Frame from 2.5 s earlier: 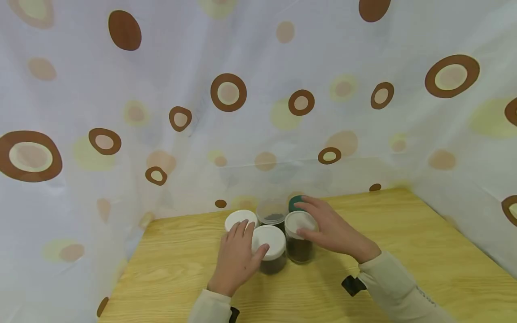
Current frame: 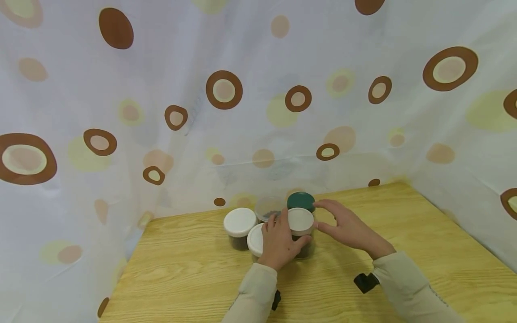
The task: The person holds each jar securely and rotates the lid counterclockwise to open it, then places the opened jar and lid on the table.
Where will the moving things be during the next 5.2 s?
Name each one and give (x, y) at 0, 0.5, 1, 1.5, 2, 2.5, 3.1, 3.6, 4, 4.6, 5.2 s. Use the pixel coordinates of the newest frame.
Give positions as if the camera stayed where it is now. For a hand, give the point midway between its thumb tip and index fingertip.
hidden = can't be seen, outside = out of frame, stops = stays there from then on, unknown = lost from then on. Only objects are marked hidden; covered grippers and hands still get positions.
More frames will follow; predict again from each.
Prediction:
tall glass jar of dark leaves: (303, 243) (302, 243) (301, 243) (303, 238) (287, 222) (264, 211) stops
small off-white lid: (300, 220) (300, 221) (299, 222) (297, 215) (279, 197) (265, 190) (265, 192) (274, 190) stops
left hand: (303, 218) (304, 220) (303, 221) (303, 215) (286, 198) (273, 192) (271, 193) (273, 198) stops
right hand: (317, 212) (317, 215) (316, 215) (318, 214) (312, 210) (289, 187) (270, 187) (275, 185) stops

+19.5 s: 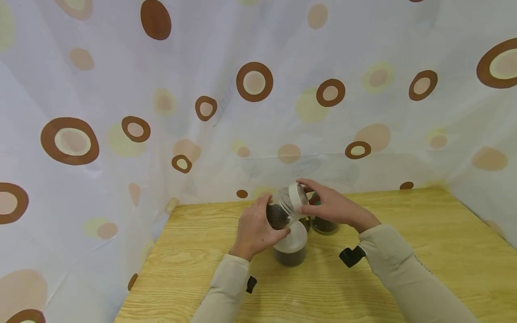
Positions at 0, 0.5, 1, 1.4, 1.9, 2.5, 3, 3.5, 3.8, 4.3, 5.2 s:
tall glass jar of dark leaves: (279, 211) (262, 203) (238, 203) (230, 216) (227, 221) stops
small off-white lid: (297, 198) (308, 192) (332, 190) (341, 191) (340, 192) (347, 194) (365, 195) (370, 201) (369, 205) (370, 215) (368, 219)
left hand: (286, 210) (267, 199) (241, 199) (233, 208) (232, 215) (231, 217) (224, 218) (243, 199) (259, 202) (257, 210) (257, 215)
right hand: (301, 192) (311, 188) (333, 183) (342, 184) (341, 186) (348, 188) (365, 189) (368, 195) (367, 201) (372, 212) (368, 218)

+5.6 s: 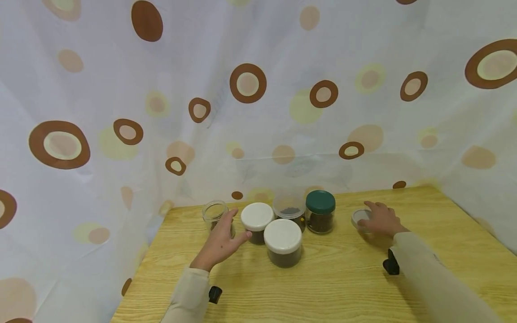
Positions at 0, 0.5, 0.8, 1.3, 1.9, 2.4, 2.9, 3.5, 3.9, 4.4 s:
wide jar with white lid: (258, 223) (258, 223) (258, 223) (258, 223) (258, 223) (259, 222) (256, 207) (251, 198) (271, 214) (292, 225)
left hand: (251, 218) (254, 217) (255, 217) (261, 215) (267, 220) (267, 219) (262, 203) (253, 191) (277, 207) (299, 221)
right hand: (363, 210) (370, 181) (348, 184) (320, 204) (317, 211) (311, 215) (316, 216) (318, 216) (306, 209) (293, 215)

